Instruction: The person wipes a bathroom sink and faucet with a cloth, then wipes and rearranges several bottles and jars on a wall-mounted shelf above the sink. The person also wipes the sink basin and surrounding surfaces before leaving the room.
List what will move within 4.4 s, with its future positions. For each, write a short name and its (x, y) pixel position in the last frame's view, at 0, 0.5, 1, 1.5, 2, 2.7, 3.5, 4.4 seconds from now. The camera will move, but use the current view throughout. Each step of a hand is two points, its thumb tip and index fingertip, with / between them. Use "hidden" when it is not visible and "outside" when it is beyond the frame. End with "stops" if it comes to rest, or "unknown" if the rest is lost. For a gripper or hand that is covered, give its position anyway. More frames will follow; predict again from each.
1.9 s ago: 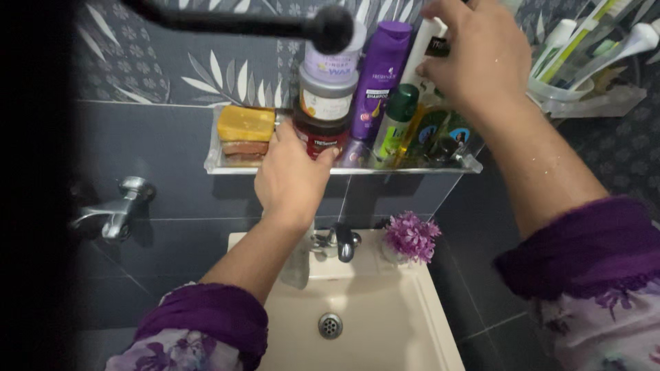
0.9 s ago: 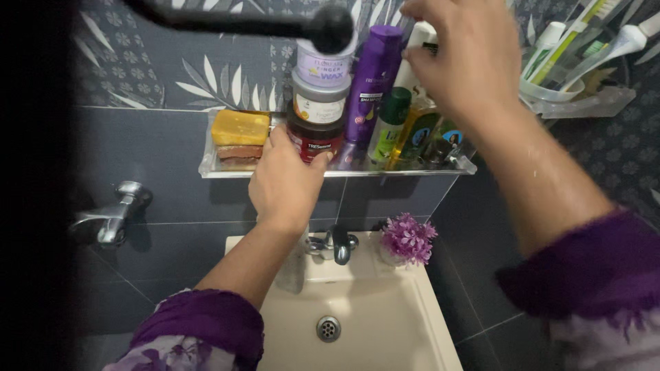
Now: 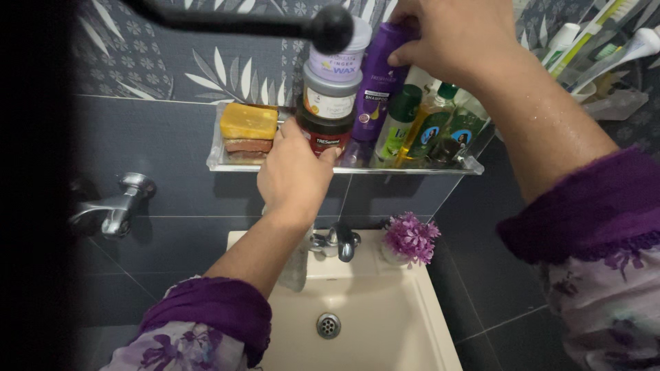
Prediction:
off-white cleaning cloth: (296, 269) (295, 267) (293, 268) (298, 284) (298, 278) (300, 280) stops
left hand: (337, 152)/(296, 128) (336, 152)/(294, 125) (337, 152)/(291, 126) (343, 165)/(297, 128) (339, 168)/(294, 132) stops

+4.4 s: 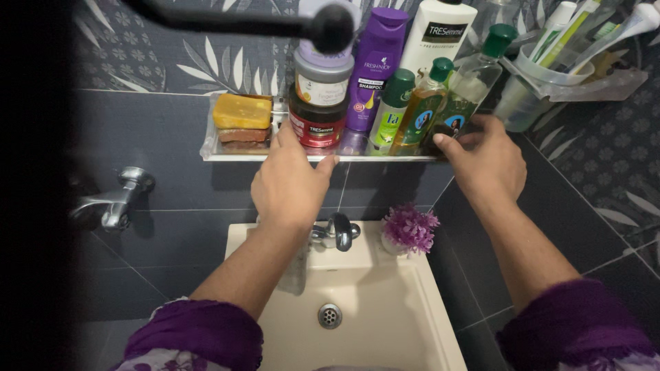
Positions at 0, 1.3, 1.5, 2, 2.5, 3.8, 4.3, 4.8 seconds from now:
off-white cleaning cloth: (294, 272) (328, 283) (338, 247) (327, 144) (249, 216) (443, 223) outside outside
left hand: (334, 160)/(287, 122) (347, 142)/(316, 123) (317, 151)/(301, 148) (250, 174)/(243, 173) (222, 182)/(210, 156) (441, 138)/(441, 144) (536, 155)/(520, 172) (543, 125)/(533, 123)
right hand: (439, 141)/(477, 121) (332, 260)/(318, 235) (354, 227)/(334, 222) (329, 131)/(348, 128) (235, 179)/(207, 151) (465, 265)/(452, 267) outside outside

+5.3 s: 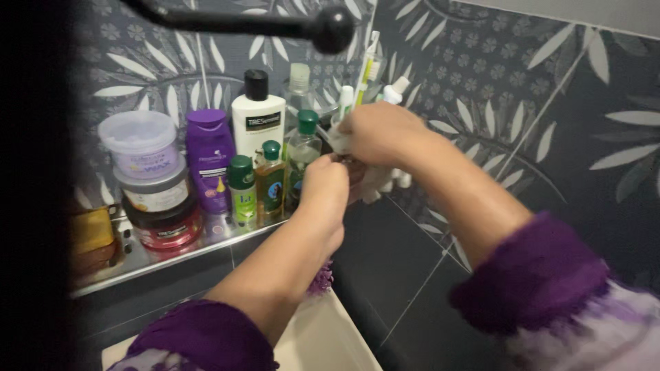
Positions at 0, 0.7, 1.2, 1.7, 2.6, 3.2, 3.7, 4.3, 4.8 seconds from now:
off-white cleaning cloth: (376, 177) (379, 181) (371, 229) (346, 238) (345, 235) (348, 238) (350, 242) (339, 241) (349, 258)
large white toothpaste tube: (390, 96) (390, 96) (390, 96) (366, 94) (357, 116) (356, 125) (339, 125) (313, 131) (313, 131)
left hand: (351, 165)/(366, 154) (350, 158)/(358, 158) (367, 170)/(380, 181) (348, 193)/(359, 203) (342, 189)/(329, 160) (348, 193)/(347, 176) (351, 196)/(351, 178) (337, 197)/(338, 179) (349, 215)/(351, 196)
right hand: (357, 143)/(344, 133) (387, 148)/(364, 129) (389, 112)/(406, 122) (354, 94)/(370, 71) (367, 92)/(370, 83) (391, 115)/(398, 100) (375, 96)/(365, 82) (388, 112)/(385, 89) (346, 134)/(337, 123)

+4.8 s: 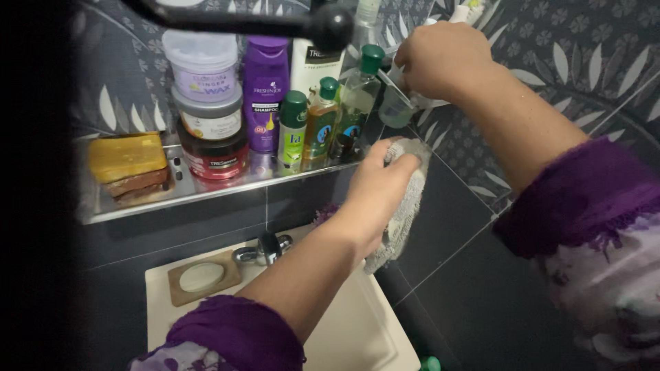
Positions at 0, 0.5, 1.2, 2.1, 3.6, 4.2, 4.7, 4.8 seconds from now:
off-white cleaning cloth: (406, 206) (405, 206) (467, 163) (426, 97) (353, 276) (335, 312) (368, 312) (358, 321)
left hand: (415, 160)/(413, 143) (414, 159)/(411, 143) (417, 121)/(426, 130) (372, 63)/(413, 99) (321, 217)/(327, 211) (279, 292)/(279, 284) (308, 323)/(309, 319) (309, 316)/(309, 311)
right hand: (410, 76)/(400, 63) (415, 82)/(400, 69) (471, 134)/(470, 98) (428, 114)/(419, 83) (345, 242)/(330, 224) (366, 302)/(337, 299) (367, 284)/(356, 290) (358, 292)/(346, 297)

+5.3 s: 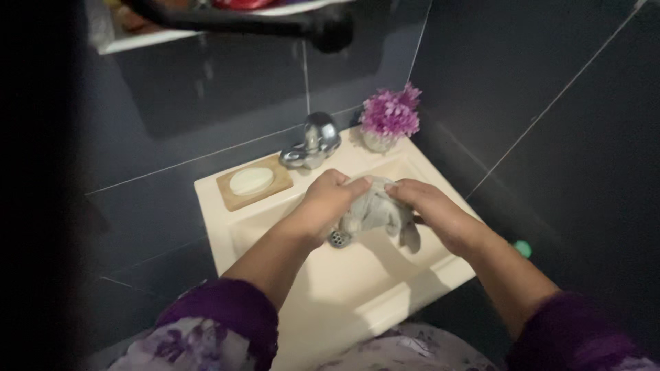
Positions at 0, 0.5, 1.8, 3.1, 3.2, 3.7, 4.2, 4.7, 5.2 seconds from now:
off-white cleaning cloth: (377, 209) (339, 217) (351, 175) (372, 194) (351, 202) (298, 219) (311, 220) (318, 212) (317, 213)
left hand: (370, 179)/(357, 187) (321, 238)/(317, 229) (308, 206)/(315, 206) (297, 208)/(303, 213) (297, 209)/(303, 213) (302, 207)/(309, 192) (313, 214)/(321, 198) (318, 207)/(326, 192) (318, 207)/(327, 191)
right hand: (392, 188)/(380, 200) (393, 178)/(389, 173) (350, 169)/(360, 167) (364, 202)/(365, 193) (348, 215)/(349, 202) (350, 163)/(366, 159) (368, 140)/(378, 127) (363, 136)/(378, 121) (368, 135)/(387, 122)

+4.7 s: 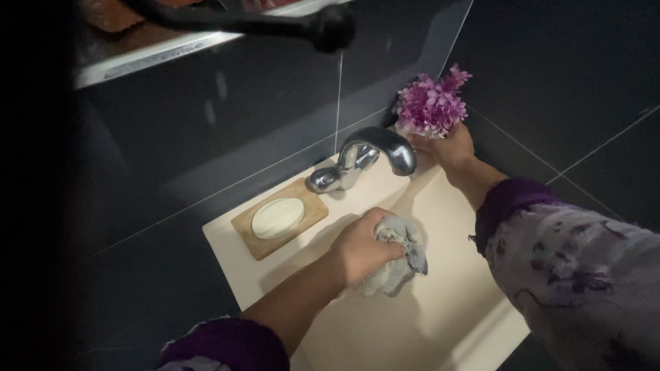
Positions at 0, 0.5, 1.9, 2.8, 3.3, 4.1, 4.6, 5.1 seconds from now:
off-white cleaning cloth: (397, 256) (394, 256) (406, 263) (381, 314) (380, 217) (326, 267) (266, 247) (317, 299)
small vase of purple flowers: (430, 109) (435, 110) (433, 122) stops
wooden soap dish with white soap: (278, 217) (278, 217) (278, 217) (287, 218) (273, 229) (274, 221) (260, 216) (274, 219)
left hand: (401, 251)/(397, 225) (400, 249)/(396, 222) (416, 252)/(408, 228) (293, 261)/(269, 197) (287, 258)/(246, 219) (278, 235)/(264, 207) (232, 197)/(285, 207) (280, 250)/(261, 193)
right hand: (413, 140)/(427, 120) (420, 139)/(438, 119) (423, 210)/(414, 208) (410, 308)/(376, 295) (375, 223)/(385, 207) (342, 254)/(329, 246) (280, 261)/(263, 228) (333, 296)/(310, 277)

